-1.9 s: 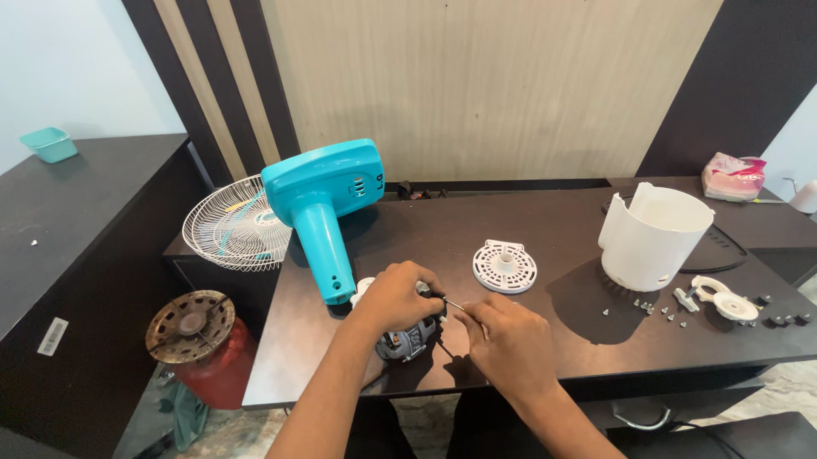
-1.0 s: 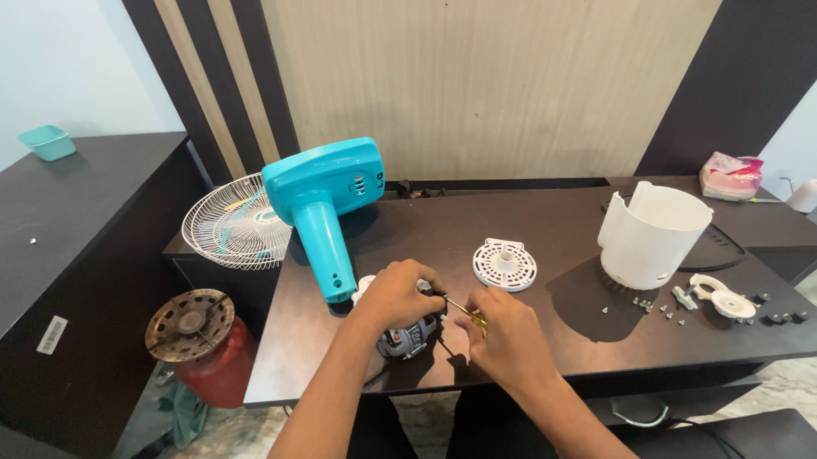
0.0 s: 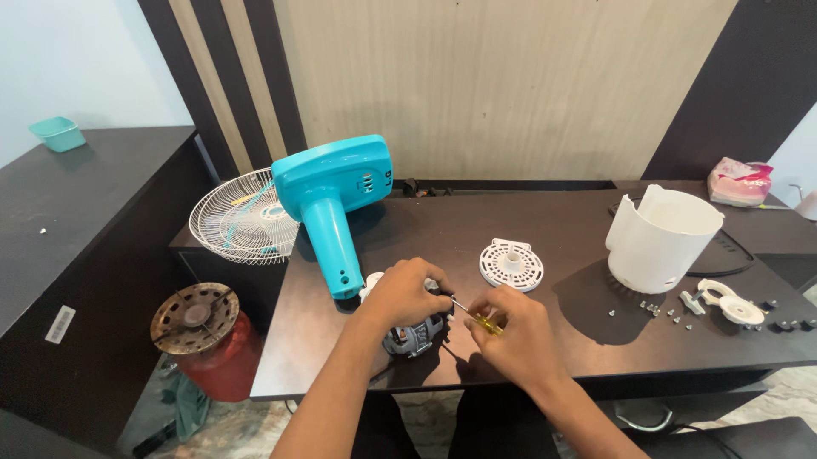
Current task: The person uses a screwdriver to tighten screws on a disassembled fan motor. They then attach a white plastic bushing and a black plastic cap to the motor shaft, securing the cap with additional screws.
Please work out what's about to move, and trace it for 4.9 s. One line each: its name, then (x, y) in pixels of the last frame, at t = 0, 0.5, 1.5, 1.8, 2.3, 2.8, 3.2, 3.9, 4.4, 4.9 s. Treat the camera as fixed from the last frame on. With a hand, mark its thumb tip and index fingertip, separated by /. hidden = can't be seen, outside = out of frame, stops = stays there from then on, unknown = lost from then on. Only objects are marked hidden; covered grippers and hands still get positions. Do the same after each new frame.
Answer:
yellow-handled screwdriver: (480, 319) (475, 305) (481, 316) (480, 317) (470, 309) (595, 301) (612, 308) (560, 311) (496, 318) (480, 323)
small metal screw: hidden hidden hidden hidden hidden hidden hidden hidden (464, 313) (447, 330)
right hand: (467, 322)/(474, 311) (476, 322)/(481, 312) (465, 310)/(472, 305) (461, 322)/(473, 299) (468, 313)/(467, 315) (570, 305)/(581, 304) (596, 308)/(611, 309) (529, 307)/(532, 312) (469, 312)/(465, 313) (448, 331)/(453, 328)

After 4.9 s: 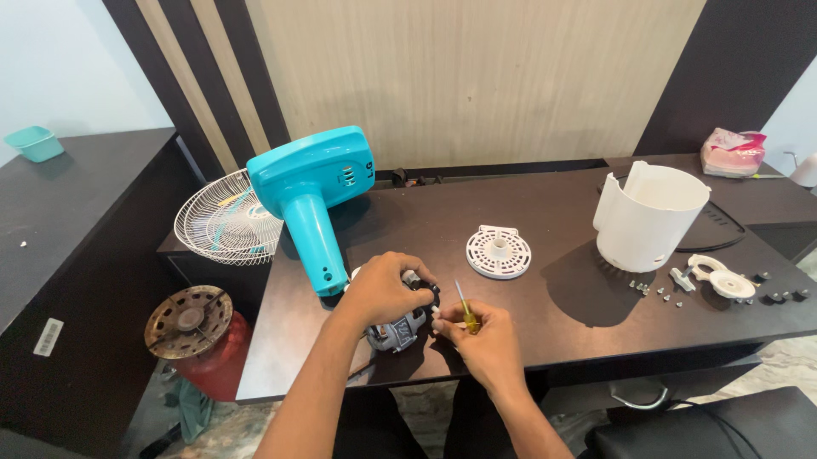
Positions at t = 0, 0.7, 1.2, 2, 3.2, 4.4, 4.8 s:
yellow-handled screwdriver: (467, 312) (460, 309) (459, 310) (452, 308) (451, 303) (472, 339) (463, 351)
right hand: (436, 322)/(441, 319) (433, 326)/(442, 322) (437, 322)/(442, 319) (427, 324)/(438, 322) (430, 316)/(445, 309) (466, 347)/(476, 313) (455, 350)/(455, 335)

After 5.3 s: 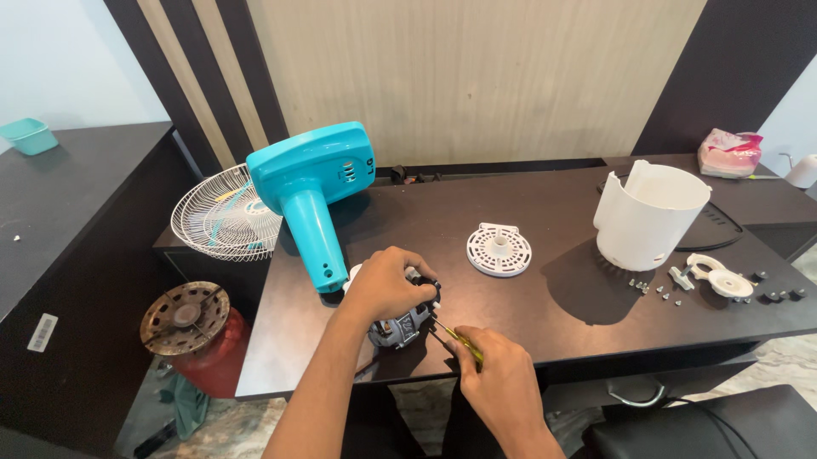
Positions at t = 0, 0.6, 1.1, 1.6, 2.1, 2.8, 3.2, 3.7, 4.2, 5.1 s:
yellow-handled screwdriver: (462, 342) (463, 340) (459, 342) (458, 343) (458, 341) (460, 340) (460, 342) (453, 334) (453, 336) (449, 330)

